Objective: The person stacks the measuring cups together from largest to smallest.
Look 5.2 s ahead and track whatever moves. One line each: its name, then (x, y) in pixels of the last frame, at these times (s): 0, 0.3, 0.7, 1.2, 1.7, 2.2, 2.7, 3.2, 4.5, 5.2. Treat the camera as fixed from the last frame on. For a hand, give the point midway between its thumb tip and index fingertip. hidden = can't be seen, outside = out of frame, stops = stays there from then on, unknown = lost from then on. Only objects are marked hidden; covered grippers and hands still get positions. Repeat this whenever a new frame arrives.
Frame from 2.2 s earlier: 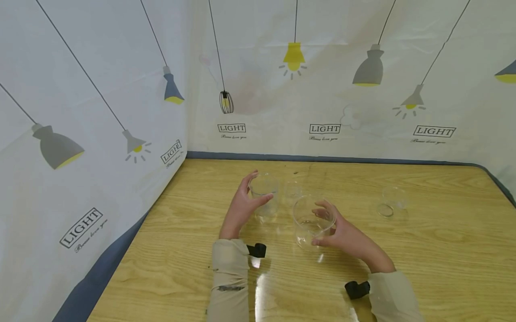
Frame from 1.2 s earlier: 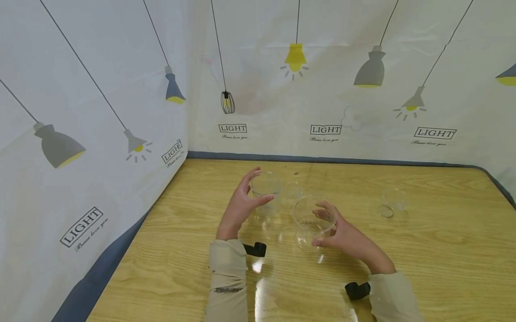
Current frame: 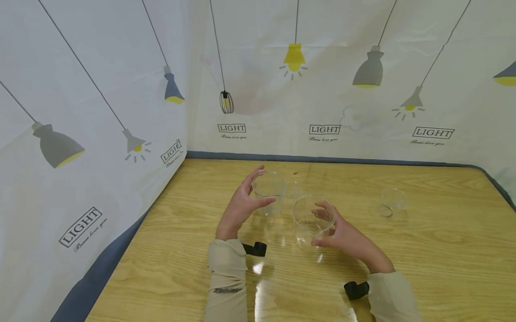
medium clear measuring cup: (270, 192) (269, 192) (270, 192) (269, 191) (268, 190) (270, 189) (272, 188) (273, 186) (288, 187) (294, 186)
left hand: (269, 181) (269, 181) (268, 180) (267, 179) (267, 179) (269, 178) (270, 177) (271, 173) (285, 175) (290, 175)

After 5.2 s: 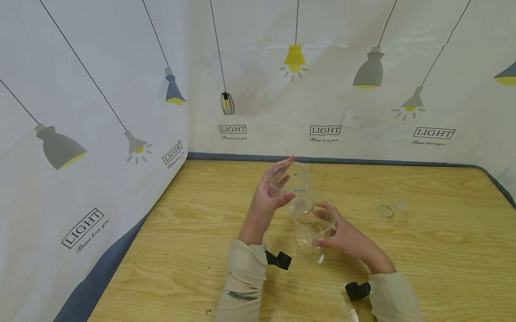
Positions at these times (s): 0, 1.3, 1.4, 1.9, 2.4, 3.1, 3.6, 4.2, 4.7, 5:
medium clear measuring cup: (294, 187) (305, 193) (305, 194) (308, 195) (313, 199) (316, 206) (315, 208) (314, 211) (314, 215) (314, 217)
left hand: (291, 175) (301, 181) (302, 182) (307, 183) (313, 187) (314, 194) (314, 197) (313, 200) (313, 202) (313, 205)

